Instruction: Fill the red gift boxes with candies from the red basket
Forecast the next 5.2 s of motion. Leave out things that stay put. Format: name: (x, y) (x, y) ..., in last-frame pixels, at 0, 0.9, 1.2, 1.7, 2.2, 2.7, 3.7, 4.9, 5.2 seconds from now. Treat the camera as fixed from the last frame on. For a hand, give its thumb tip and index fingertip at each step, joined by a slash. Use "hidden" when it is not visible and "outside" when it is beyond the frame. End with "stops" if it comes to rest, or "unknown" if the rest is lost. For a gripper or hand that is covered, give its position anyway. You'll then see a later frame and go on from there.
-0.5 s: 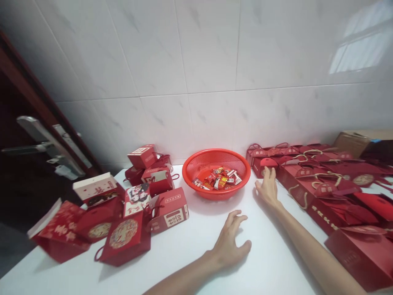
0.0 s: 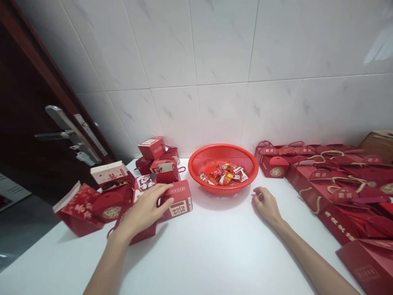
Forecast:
red gift box with cord handle and white lining: (176, 201) (201, 224) (209, 226) (215, 222) (215, 226) (213, 226) (216, 231) (213, 218) (212, 216)
left hand: (174, 199)/(176, 189) (208, 206)/(212, 199) (223, 204)/(224, 186) (225, 222)/(241, 194) (218, 208)/(225, 201) (212, 211)/(217, 203) (197, 242)/(207, 196) (196, 221)/(198, 187) (196, 205)/(199, 183)
right hand: (255, 195)/(252, 194) (216, 250)/(221, 208) (220, 256)/(227, 208) (228, 229)/(230, 207) (233, 231)/(227, 216) (212, 241)/(213, 244) (234, 217)/(239, 211) (232, 228)/(230, 199) (241, 201)/(237, 187)

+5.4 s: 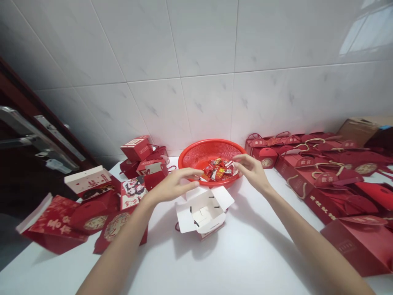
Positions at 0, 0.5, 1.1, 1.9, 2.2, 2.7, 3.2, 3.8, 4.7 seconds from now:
left hand: (199, 182)/(205, 174) (219, 181)/(228, 174) (219, 180)/(228, 174) (211, 159)/(219, 155) (218, 168)/(225, 166) (224, 164)/(222, 164) (228, 150)/(232, 147) (209, 179)/(221, 168) (220, 152)/(217, 156)
right hand: (232, 164)/(231, 162) (227, 157)/(227, 156) (227, 155)/(227, 153) (228, 155)/(228, 154) (229, 155)/(228, 154) (229, 153)/(228, 151) (227, 150)/(226, 150) (228, 152)/(228, 150) (227, 152)/(227, 155)

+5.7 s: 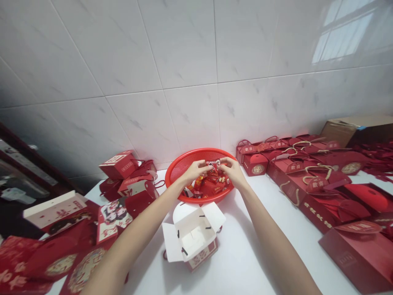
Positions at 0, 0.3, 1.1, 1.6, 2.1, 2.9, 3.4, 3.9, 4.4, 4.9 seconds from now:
left hand: (216, 168)/(212, 168) (216, 167)/(211, 168) (197, 200)/(202, 198) (188, 182)/(196, 170) (195, 179)/(195, 173) (190, 196)/(194, 192) (185, 196)/(193, 186) (199, 176)/(198, 176) (203, 176)/(200, 176) (203, 173)/(200, 181)

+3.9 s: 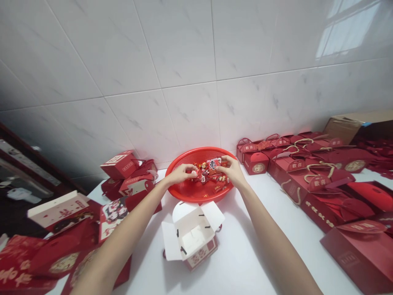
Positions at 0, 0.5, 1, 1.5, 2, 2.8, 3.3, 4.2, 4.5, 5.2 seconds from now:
bunch of red and white wrapped candies: (215, 165) (215, 166) (214, 165) (214, 166) (205, 172) (197, 233) (197, 244) (191, 248) (200, 240) (200, 240)
left hand: (198, 176)/(198, 175) (202, 175)/(200, 175) (202, 173)/(199, 180) (199, 176)/(195, 181) (185, 191)/(189, 191) (174, 250)/(182, 221) (173, 250)/(182, 222) (174, 244)/(180, 219) (191, 192)/(194, 186) (200, 195)/(196, 189)
right hand: (216, 167)/(217, 161) (215, 168)/(217, 161) (214, 167)/(218, 160) (213, 167)/(216, 160) (205, 171)/(207, 166) (191, 233)/(190, 232) (194, 238)/(190, 241) (193, 252)/(205, 256) (203, 221)/(199, 220) (212, 191)/(213, 195)

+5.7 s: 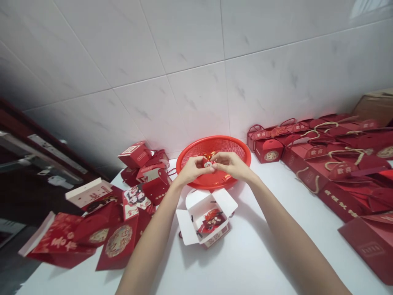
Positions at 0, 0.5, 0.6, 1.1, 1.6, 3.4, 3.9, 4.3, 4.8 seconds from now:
red gift box with cord handle and white lining: (208, 220) (208, 220) (208, 220) (206, 223) (205, 222) hidden (208, 225) (208, 227) (209, 229)
bunch of red and white wrapped candies: (211, 221) (211, 221) (211, 221) (211, 221) (203, 230) (210, 241) (210, 232) stops
red candy with round white label: (209, 166) (199, 179) (200, 186) hidden hidden hidden (200, 222) (200, 222) hidden
left hand: (218, 171)/(208, 169) (199, 177)/(199, 182) (196, 187)/(199, 181) (191, 204)/(195, 202) (192, 216)/(194, 214) unknown
right hand: (211, 165)/(210, 165) (199, 181)/(201, 179) (201, 187)/(202, 187) (210, 207)/(210, 213) (205, 244)/(207, 231) (215, 237)/(211, 236) (222, 214)/(210, 210) (220, 235)/(212, 211) (218, 249)/(211, 221)

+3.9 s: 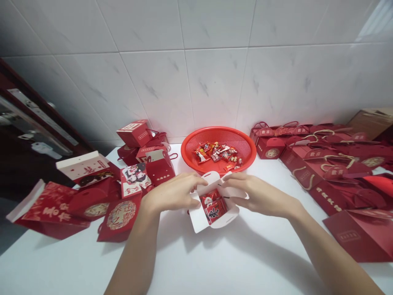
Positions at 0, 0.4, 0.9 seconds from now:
right hand: (231, 197)/(219, 192) (230, 214)/(221, 193) (227, 226)/(220, 202)

